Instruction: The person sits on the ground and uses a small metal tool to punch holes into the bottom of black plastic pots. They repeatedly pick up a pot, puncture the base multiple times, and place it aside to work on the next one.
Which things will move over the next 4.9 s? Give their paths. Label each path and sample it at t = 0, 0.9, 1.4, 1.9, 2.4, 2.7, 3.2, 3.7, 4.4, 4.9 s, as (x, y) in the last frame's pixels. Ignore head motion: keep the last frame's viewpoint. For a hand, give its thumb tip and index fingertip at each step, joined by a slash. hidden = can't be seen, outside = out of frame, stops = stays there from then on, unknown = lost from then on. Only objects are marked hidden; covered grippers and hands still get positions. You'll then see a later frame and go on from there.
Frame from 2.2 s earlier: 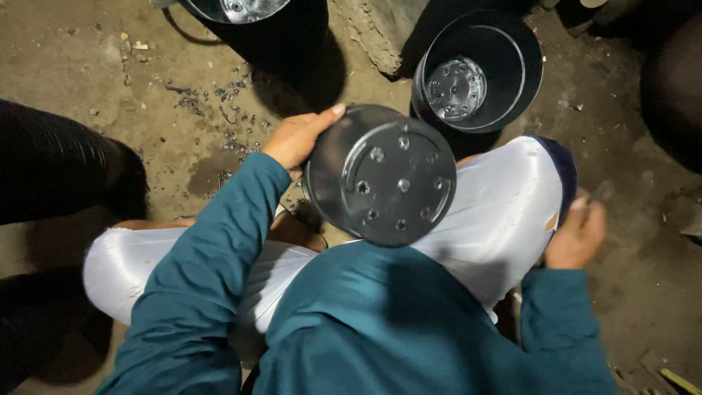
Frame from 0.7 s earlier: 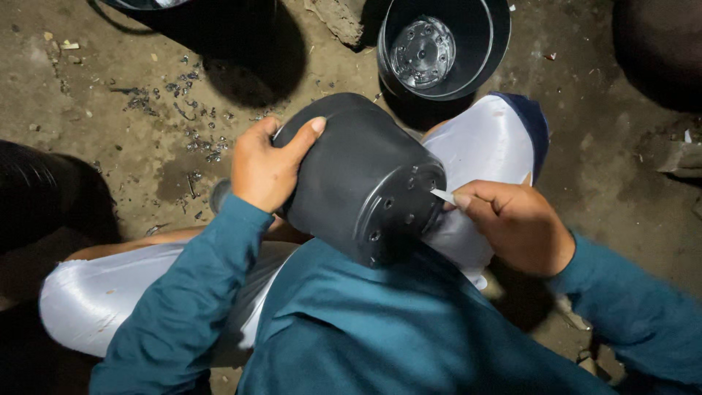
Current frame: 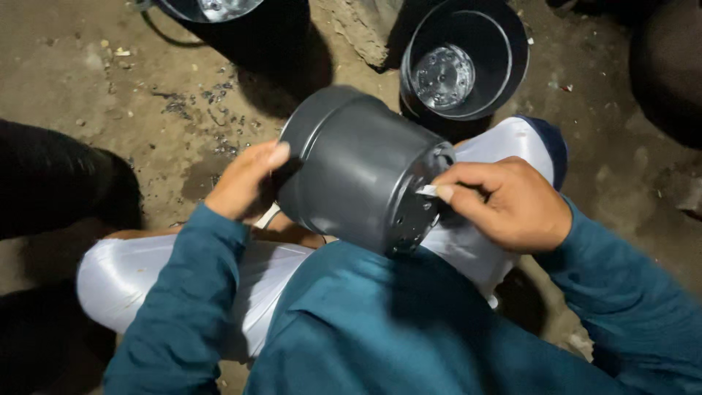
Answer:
small metal blade tool: (431, 191) (412, 199) (406, 153) (431, 127) (460, 79) (489, 56) (587, 54) (594, 48) (594, 62) (561, 59)
black plastic pot: (362, 170) (320, 123) (323, 139) (317, 152) (205, 71) outside outside stops
black plastic pot: (465, 60) (465, 60) (465, 60) (465, 60) (465, 60) (465, 60) (465, 60) (472, 59) (482, 52) (336, 143)
left hand: (288, 150)/(307, 152) (291, 178)/(283, 162) (280, 176)/(276, 159) (230, 171)/(248, 154) (187, 167)/(175, 142) (229, 6)/outside (448, 132)/(448, 116) (443, 125)/(436, 123) (461, 120)/(462, 114) (257, 90)/(272, 114)
right hand: (448, 190)/(436, 190) (422, 185)/(407, 210) (388, 167)/(387, 166) (443, 139)/(436, 131) (466, 88)/(462, 82) (502, 69)/(497, 66) (601, 54)/(583, 52) (607, 56)/(585, 53) (612, 58)/(593, 54) (573, 58)/(561, 55)

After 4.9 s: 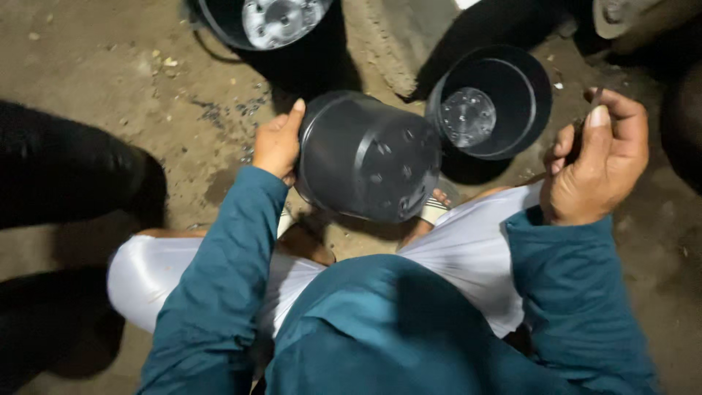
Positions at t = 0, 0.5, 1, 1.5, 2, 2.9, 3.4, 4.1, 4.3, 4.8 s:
small metal blade tool: (592, 108) (500, 110) (500, 111) (415, 148) (411, 151) (450, 205) (447, 184) (431, 169) (453, 153) (462, 136)
black plastic pot: (367, 156) (374, 148) (376, 148) (375, 150) (378, 161) (402, 165) (392, 138) (376, 139) (382, 147) (373, 140)
left hand: (302, 98)/(311, 121) (304, 107)/(321, 117) (307, 107)/(322, 116) (306, 111)/(312, 140) (317, 117)/(320, 144) (361, 141)/(355, 155) (338, 134)/(336, 144) (333, 128)/(328, 143) (330, 129)/(329, 143) (300, 125)/(313, 135)
right hand: (604, 108)/(593, 104) (510, 122)/(506, 117) (508, 122)/(504, 116) (429, 158)/(425, 143) (438, 167)/(420, 146) (465, 210)/(451, 214) (459, 189)/(446, 194) (465, 189)/(452, 162) (447, 168)/(451, 157) (466, 148)/(468, 155)

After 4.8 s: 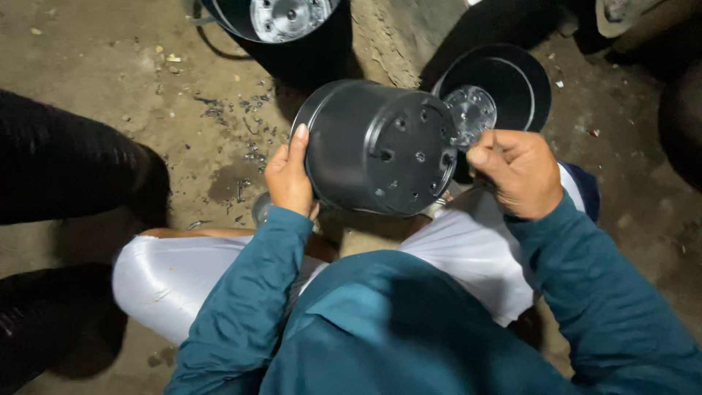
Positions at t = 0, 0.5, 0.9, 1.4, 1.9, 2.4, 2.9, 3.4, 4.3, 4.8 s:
small metal blade tool: (465, 144) (413, 171) (403, 172) (419, 172) (438, 193) (446, 222) (459, 204) (499, 181) (548, 158) (612, 155)
black plastic pot: (375, 147) (369, 143) (370, 153) (379, 169) (394, 187) (399, 178) (401, 161) (400, 164) (392, 133) outside
left hand: (302, 131)/(314, 141) (295, 129)/(311, 133) (308, 132)/(315, 149) (329, 135)/(332, 155) (355, 150)/(358, 160) (355, 146)/(352, 161) (345, 139)/(348, 152) (327, 139)/(341, 145) (297, 127)/(318, 123) outside
right hand: (469, 156)/(471, 163) (441, 183)/(431, 165) (443, 183)/(411, 165) (438, 187)/(408, 171) (460, 205)/(447, 185) (459, 224)/(444, 243) (453, 218)/(457, 196) (486, 187)/(481, 197) (544, 158)/(529, 166) (597, 167)/(575, 175)

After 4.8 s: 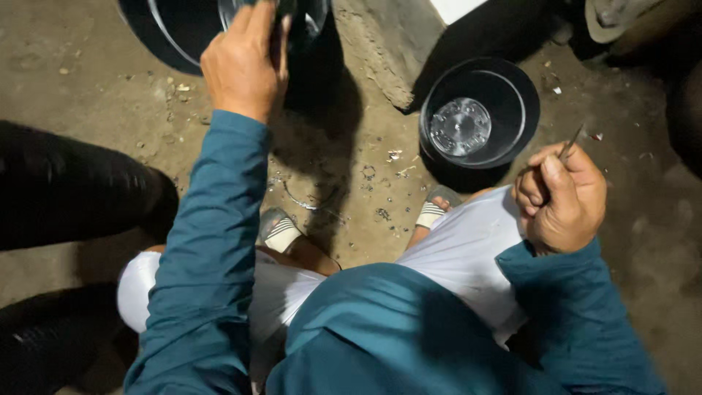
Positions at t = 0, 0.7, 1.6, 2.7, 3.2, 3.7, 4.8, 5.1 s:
small metal blade tool: (568, 147) (598, 160) (552, 144) (457, 178) (466, 219) (471, 219) (489, 220) (460, 208)
black plastic pot: (208, 22) (243, 30) stops
black plastic pot: (480, 113) (475, 111) (383, 156) (395, 188) (398, 191) (401, 193) (399, 195) (395, 195)
left hand: (287, 24)/outside (449, 167)/(441, 158) (334, 103)/(327, 124) (356, 139)/(354, 154) (362, 151)/(352, 161) (365, 154)/(354, 165) (362, 154)/(353, 171) (360, 156)/(356, 168)
right hand: (556, 159)/(538, 169) (594, 165)/(564, 171) (547, 157)/(537, 144) (481, 198)/(468, 174) (480, 227)/(466, 239) (483, 223)/(474, 219) (470, 229)/(480, 215) (456, 207)/(459, 198)

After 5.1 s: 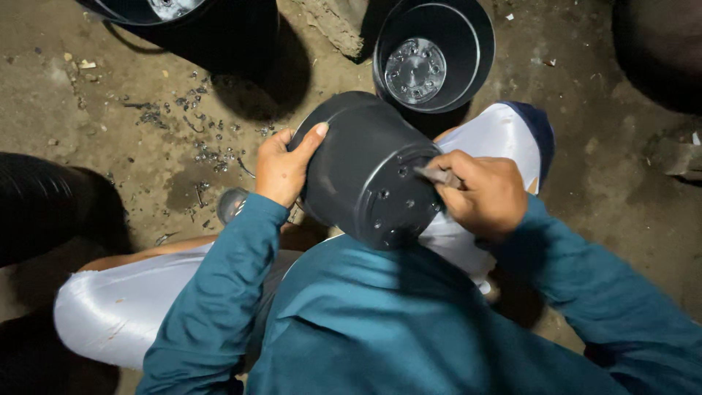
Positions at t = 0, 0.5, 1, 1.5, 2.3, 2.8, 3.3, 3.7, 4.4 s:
small metal blade tool: (437, 176) (484, 146) (408, 169) (398, 197) (405, 197) (419, 217) (416, 213) (422, 200) (451, 189)
left hand: (320, 132)/(318, 146) (308, 123)/(318, 138) (311, 122)/(320, 139) (312, 121)/(319, 141) (316, 123)/(315, 154) (309, 123)/(296, 145) (311, 124)/(300, 147) (311, 122)/(303, 144) (311, 120)/(317, 146)
right hand: (432, 175)/(434, 165) (474, 154)/(477, 141) (431, 179)/(422, 164) (425, 204)/(406, 191) (423, 207)/(418, 192) (436, 218)/(427, 230) (441, 224)/(433, 224) (451, 217)/(445, 200) (455, 207)/(457, 186)

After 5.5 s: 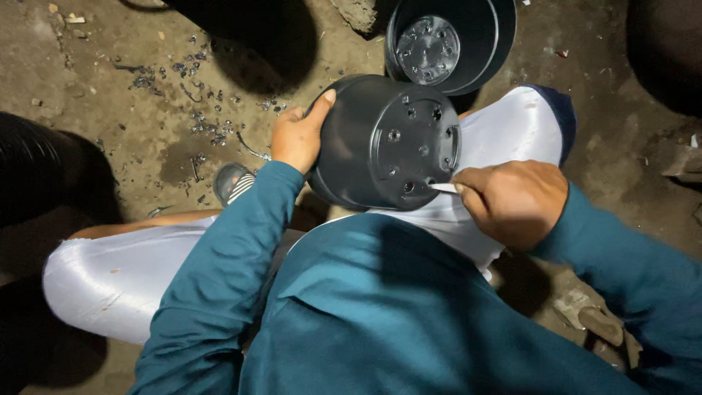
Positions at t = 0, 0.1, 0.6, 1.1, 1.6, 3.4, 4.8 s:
small metal blade tool: (444, 188) (447, 191) (408, 169) (419, 160) (425, 187) (522, 33) (476, 53)
black plastic pot: (382, 143) (381, 141) (381, 142) (381, 148) (381, 137) outside outside
black plastic pot: (451, 36) (451, 36) (451, 36) (451, 36) (451, 36) (451, 25) (362, 131)
left hand: (329, 94)/(325, 126) (328, 94)/(323, 127) (328, 95)/(326, 127) (331, 97)/(320, 131) (329, 91)/(314, 116) outside (299, 91)/(302, 100)
right hand: (468, 192)/(459, 185) (467, 188)/(455, 190) (443, 182)/(422, 165) (446, 177)/(412, 150) (443, 188)/(437, 196) (504, 43)/(521, 38) (495, 73)/(487, 50)

